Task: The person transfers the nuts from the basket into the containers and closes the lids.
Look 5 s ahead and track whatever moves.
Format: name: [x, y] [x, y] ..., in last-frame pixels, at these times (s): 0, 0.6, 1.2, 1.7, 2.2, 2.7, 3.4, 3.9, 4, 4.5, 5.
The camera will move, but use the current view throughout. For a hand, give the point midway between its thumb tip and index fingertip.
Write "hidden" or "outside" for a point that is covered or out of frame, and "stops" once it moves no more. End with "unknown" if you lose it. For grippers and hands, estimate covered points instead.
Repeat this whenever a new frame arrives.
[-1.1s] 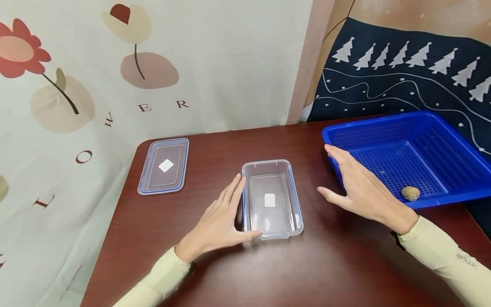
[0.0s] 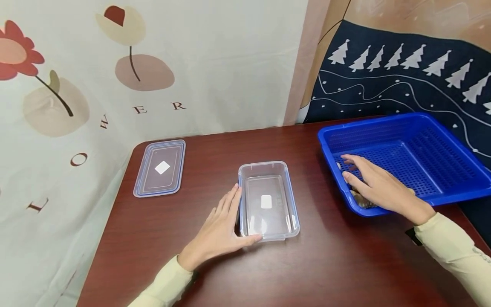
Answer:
small pale walnut: hidden hidden [346, 179] [346, 175] [348, 166] [344, 160] [322, 164] [305, 170] [302, 172] [287, 179] [276, 186]
right hand: [336, 166] [335, 175] [337, 181] [337, 175] [342, 167] [338, 160] [317, 165] [300, 171] [297, 173] [282, 180] [270, 188]

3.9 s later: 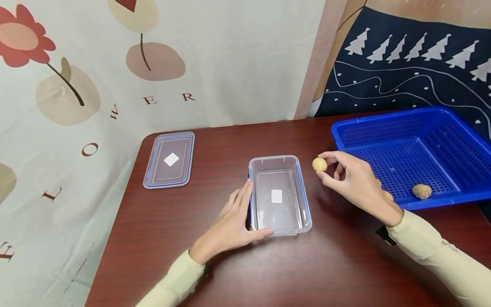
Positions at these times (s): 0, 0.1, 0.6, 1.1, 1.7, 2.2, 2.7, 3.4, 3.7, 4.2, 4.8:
small pale walnut: [319, 165] [316, 167] [300, 173] [288, 180] [283, 186] stops
right hand: [314, 166] [311, 167] [295, 174] [281, 182] [279, 185] [283, 183] [298, 177] [328, 161] [337, 159] [351, 156] [356, 165]

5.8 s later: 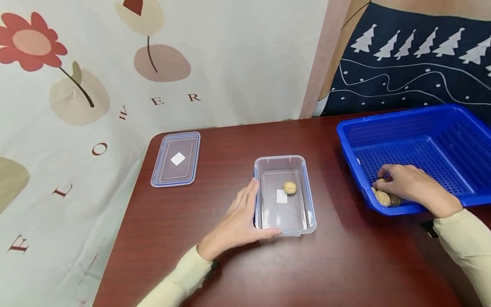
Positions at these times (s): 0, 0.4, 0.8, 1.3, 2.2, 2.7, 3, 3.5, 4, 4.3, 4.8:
tan walnut: [380, 182] [383, 182] [382, 177] [379, 170] [367, 158] [351, 159] [342, 161] [331, 168] [320, 175] [311, 183] [300, 194]
right hand: [373, 183] [377, 183] [375, 176] [369, 169] [359, 157] [343, 159] [334, 162] [322, 168] [311, 178] [303, 186] [292, 196]

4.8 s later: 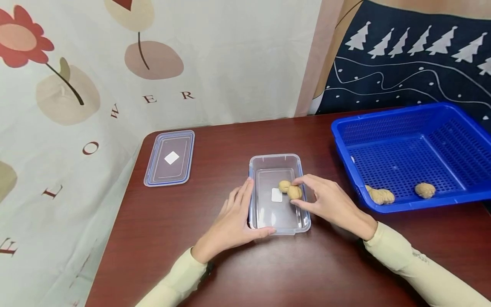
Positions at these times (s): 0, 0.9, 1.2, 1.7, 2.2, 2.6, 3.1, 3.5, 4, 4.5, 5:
tan walnut: [295, 193] [287, 202] stops
right hand: [286, 195] [281, 197] [283, 196] [297, 187] [311, 179] [324, 165] [343, 158] [352, 159] [358, 163] [357, 170] [357, 175]

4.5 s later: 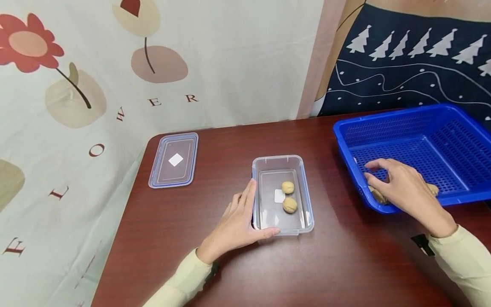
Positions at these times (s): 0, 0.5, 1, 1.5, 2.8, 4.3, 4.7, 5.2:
pale yellow walnut: [378, 196] [378, 196] [378, 196] [376, 186] [370, 168] [342, 164] [331, 170] [317, 175]
right hand: [360, 171] [359, 176] [361, 185] [363, 190] [364, 168] [337, 168] [326, 172] [314, 177]

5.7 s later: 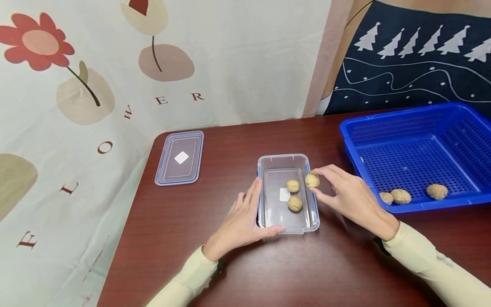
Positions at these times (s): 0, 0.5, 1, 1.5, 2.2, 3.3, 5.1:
pale yellow walnut: [312, 181] [303, 186] [301, 188] [299, 194] stops
right hand: [307, 183] [297, 187] [294, 189] [294, 193] [299, 191] [338, 158] [360, 176]

